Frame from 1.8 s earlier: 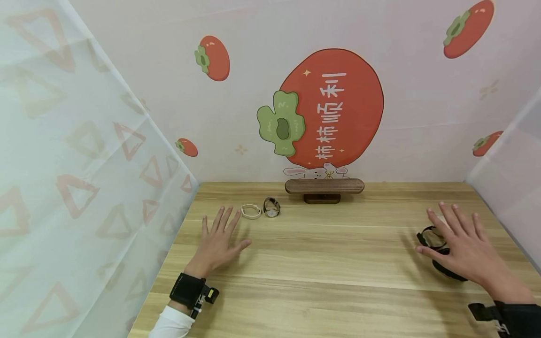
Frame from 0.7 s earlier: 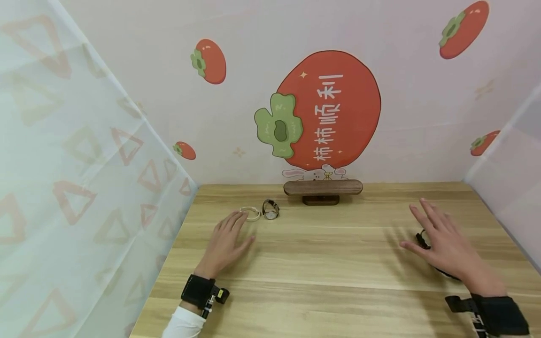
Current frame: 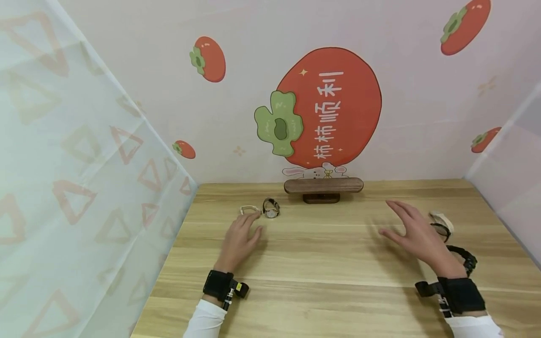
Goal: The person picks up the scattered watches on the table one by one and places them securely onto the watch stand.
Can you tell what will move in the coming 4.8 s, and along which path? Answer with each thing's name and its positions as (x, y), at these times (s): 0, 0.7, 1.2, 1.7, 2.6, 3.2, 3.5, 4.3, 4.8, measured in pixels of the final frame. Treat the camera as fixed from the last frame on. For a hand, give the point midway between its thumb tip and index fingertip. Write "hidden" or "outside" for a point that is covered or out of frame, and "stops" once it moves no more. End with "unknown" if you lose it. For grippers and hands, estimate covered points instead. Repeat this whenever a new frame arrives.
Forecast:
wooden watch stand: (323, 188) (323, 188) (323, 188) (323, 188) (322, 189) (323, 193) (322, 195) (322, 204) (321, 208)
left hand: (257, 222) (268, 214) (274, 205) (279, 197) (285, 189) (284, 192) (285, 195) (283, 204) (282, 208)
right hand: (381, 218) (365, 205) (358, 196) (355, 191) (356, 187) (356, 190) (356, 193) (357, 203) (357, 208)

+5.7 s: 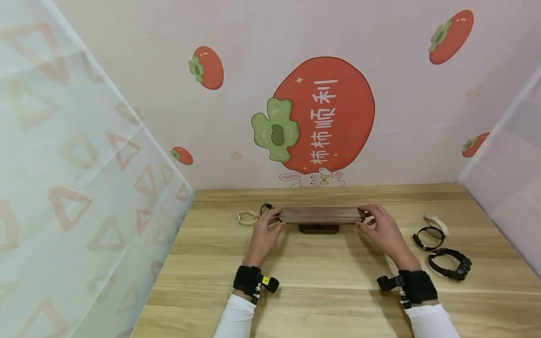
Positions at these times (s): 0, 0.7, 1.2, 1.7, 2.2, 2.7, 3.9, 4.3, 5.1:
right hand: (356, 217) (357, 218) (357, 218) (361, 217) (376, 222) (407, 228) (438, 238) (436, 238) (428, 234)

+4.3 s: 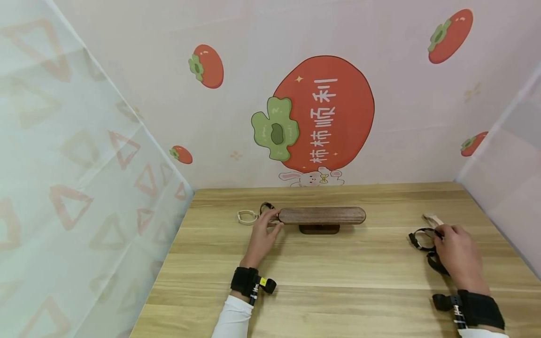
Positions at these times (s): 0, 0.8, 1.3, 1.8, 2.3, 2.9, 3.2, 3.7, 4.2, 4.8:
black round-faced watch with thin strap: (425, 239) (420, 239) (404, 238) (388, 239) (367, 239) (339, 238) (332, 238) (327, 238) (323, 236) (322, 231)
left hand: (279, 218) (280, 218) (279, 217) (280, 217) (286, 216) (315, 227) (322, 230) (321, 229) (317, 227) (314, 226)
right hand: (435, 236) (427, 233) (408, 232) (389, 232) (369, 232) (342, 230) (333, 231) (327, 232) stops

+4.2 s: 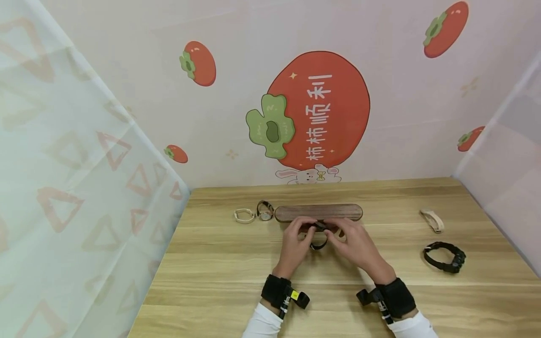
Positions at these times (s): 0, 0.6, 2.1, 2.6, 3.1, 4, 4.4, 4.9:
black round-faced watch with thin strap: (319, 235) (319, 230) (321, 227) (323, 228) (323, 228) (342, 224) (351, 223) (363, 223)
left hand: (314, 225) (311, 225) (317, 228) (318, 229) (318, 229) (283, 213) (282, 217) (279, 216)
right hand: (322, 229) (323, 228) (322, 228) (321, 230) (322, 230) (339, 225) (349, 224) (362, 223)

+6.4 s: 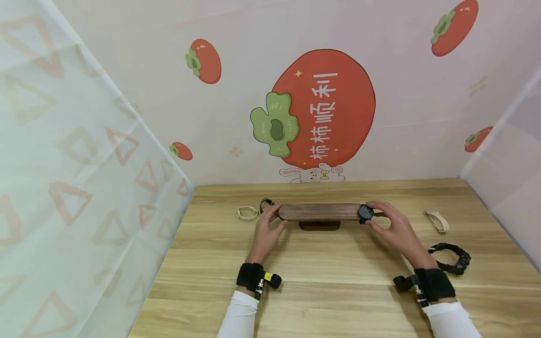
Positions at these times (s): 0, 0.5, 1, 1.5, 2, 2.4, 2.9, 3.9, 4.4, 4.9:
black round-faced watch with thin strap: (365, 213) (363, 212) (360, 212) (357, 212) (352, 211) (346, 211) (341, 211) (334, 212) (330, 211) (328, 212)
right hand: (366, 214) (363, 213) (359, 213) (355, 212) (350, 212) (345, 212) (340, 213) (331, 212) (327, 213) (326, 213)

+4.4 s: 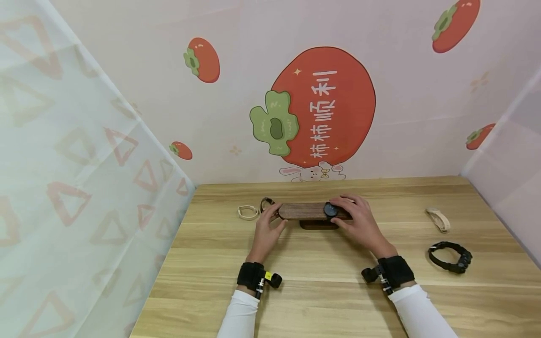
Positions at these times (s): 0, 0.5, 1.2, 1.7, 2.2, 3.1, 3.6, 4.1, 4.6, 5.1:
right hand: (328, 212) (326, 212) (326, 212) (335, 213) (363, 211) (421, 216) (437, 219) (442, 221) (442, 221) (435, 218)

